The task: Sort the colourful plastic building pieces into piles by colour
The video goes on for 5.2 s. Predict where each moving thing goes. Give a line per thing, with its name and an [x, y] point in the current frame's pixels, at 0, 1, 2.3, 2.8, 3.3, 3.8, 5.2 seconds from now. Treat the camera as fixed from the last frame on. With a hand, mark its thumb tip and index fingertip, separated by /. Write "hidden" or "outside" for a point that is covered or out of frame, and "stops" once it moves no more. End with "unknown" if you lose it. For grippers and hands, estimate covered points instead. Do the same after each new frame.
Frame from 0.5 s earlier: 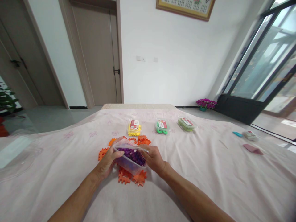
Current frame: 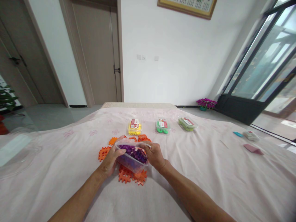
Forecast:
large clear plastic box: [131, 155] [126, 143] [133, 141] [75, 144] [61, 153] [34, 169] [34, 169]
purple building pieces: [132, 157] [124, 142] [149, 161] [149, 168] [144, 162] [143, 162] [139, 146]
orange building pieces: [129, 173] [129, 173] [129, 173] [129, 173] [129, 173] [129, 173] [109, 151]
left hand: [125, 149]/[125, 137] [128, 151]/[126, 131] [127, 148]/[118, 127] [80, 144]/[61, 132] unknown
right hand: [140, 144]/[136, 148] [153, 137]/[149, 139] [155, 130]/[147, 130] [145, 167]/[139, 150] [145, 156]/[144, 136] [144, 149]/[142, 138] [147, 134]/[144, 130]

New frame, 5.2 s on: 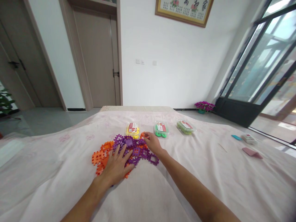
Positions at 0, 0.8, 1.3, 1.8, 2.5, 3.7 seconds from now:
purple building pieces: [136, 151] [123, 165] stops
clear labelled box for yellow pieces: [133, 130] [132, 133] [125, 143] [125, 143] [123, 145] [125, 147]
yellow flower-shaped pieces: [133, 133] [132, 136] [125, 147] [124, 147] [123, 150] [122, 147]
left hand: [133, 164]/[132, 151] [122, 147]/[122, 139] [120, 143]/[118, 136] [124, 145]/[116, 137] [124, 147]/[118, 138] [117, 146]/[115, 136]
right hand: [145, 138]/[143, 134] [140, 133]/[138, 131] [128, 156]/[130, 144] [127, 150]/[127, 144] [127, 155]/[127, 149] [143, 135]/[141, 139]

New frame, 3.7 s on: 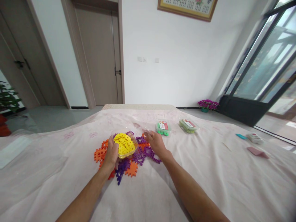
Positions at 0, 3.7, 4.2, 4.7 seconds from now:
purple building pieces: [138, 155] [138, 155] [138, 155] [124, 151]
clear labelled box for yellow pieces: [127, 145] [58, 137] [56, 140] [54, 142]
yellow flower-shaped pieces: [124, 145] [127, 151] [128, 151] [124, 148]
left hand: [119, 143]/[117, 133] [53, 141]/[57, 143] unknown
right hand: [145, 133]/[143, 137] [137, 144]/[138, 148] [140, 139]/[140, 144] [131, 154]/[131, 144]

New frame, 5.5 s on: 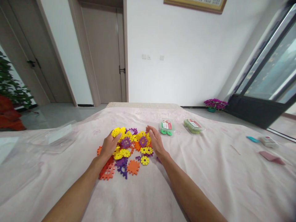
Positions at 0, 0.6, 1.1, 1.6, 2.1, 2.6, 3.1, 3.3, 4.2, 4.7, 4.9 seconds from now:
purple building pieces: [128, 147] [128, 149] [130, 150] [135, 149] [133, 150] stops
yellow flower-shaped pieces: [129, 143] [128, 145] [132, 144] [138, 148] [133, 154] stops
clear labelled box for lime pieces: [193, 126] [193, 126] [193, 126] [193, 126] [193, 126] [191, 127] [177, 118] [144, 137] [131, 145] stops
lime green building pieces: [193, 127] [193, 127] [193, 127] [193, 127] [193, 127] [190, 128] [178, 120] [144, 138] [131, 149] stops
left hand: [122, 134]/[121, 133] [120, 145]/[125, 138] [128, 144]/[125, 139] [133, 146]/[135, 140] [119, 142]/[117, 138] [118, 141]/[118, 139] [123, 142]/[122, 135] [126, 142]/[123, 130] [124, 149]/[122, 131] [122, 147]/[122, 131] [122, 146]/[122, 131]
right hand: [150, 130]/[147, 127] [143, 144]/[145, 141] [144, 140]/[143, 136] [156, 133]/[152, 132] [187, 130]/[191, 125] [194, 129]/[195, 129] [192, 121]/[190, 121] [163, 136]/[160, 133] [147, 147]/[144, 149] [147, 152]/[141, 148] [149, 150]/[141, 146]

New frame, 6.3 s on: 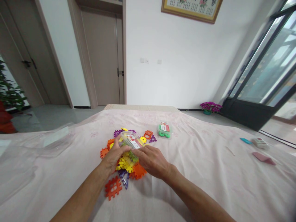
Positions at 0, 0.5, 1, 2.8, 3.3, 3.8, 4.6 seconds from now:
clear labelled box for lime pieces: [130, 146] [132, 146] [130, 141] hidden [95, 132] [88, 142] [86, 139]
lime green building pieces: [130, 153] [134, 150] [125, 143] [127, 158] [127, 158] [126, 156] [131, 152]
left hand: [131, 147]/[124, 134] [131, 148]/[123, 136] [118, 135]/[112, 131] unknown
right hand: [139, 156]/[130, 152] [144, 149]/[136, 142] [158, 134]/[158, 130] [151, 136]/[145, 134] [148, 142]/[147, 141] [132, 171]/[131, 146] [146, 144]/[148, 147]

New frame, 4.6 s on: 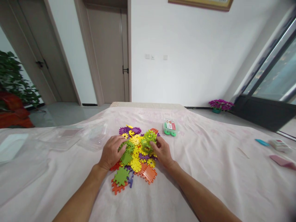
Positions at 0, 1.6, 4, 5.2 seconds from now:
clear labelled box for yellow pieces: [65, 136] hidden hidden [57, 137]
lime green building pieces: [136, 149] [137, 149] [133, 149] [144, 143]
right hand: [151, 142]/[153, 145] [157, 143]/[153, 142] [145, 155]/[142, 143] [165, 131]/[165, 128]

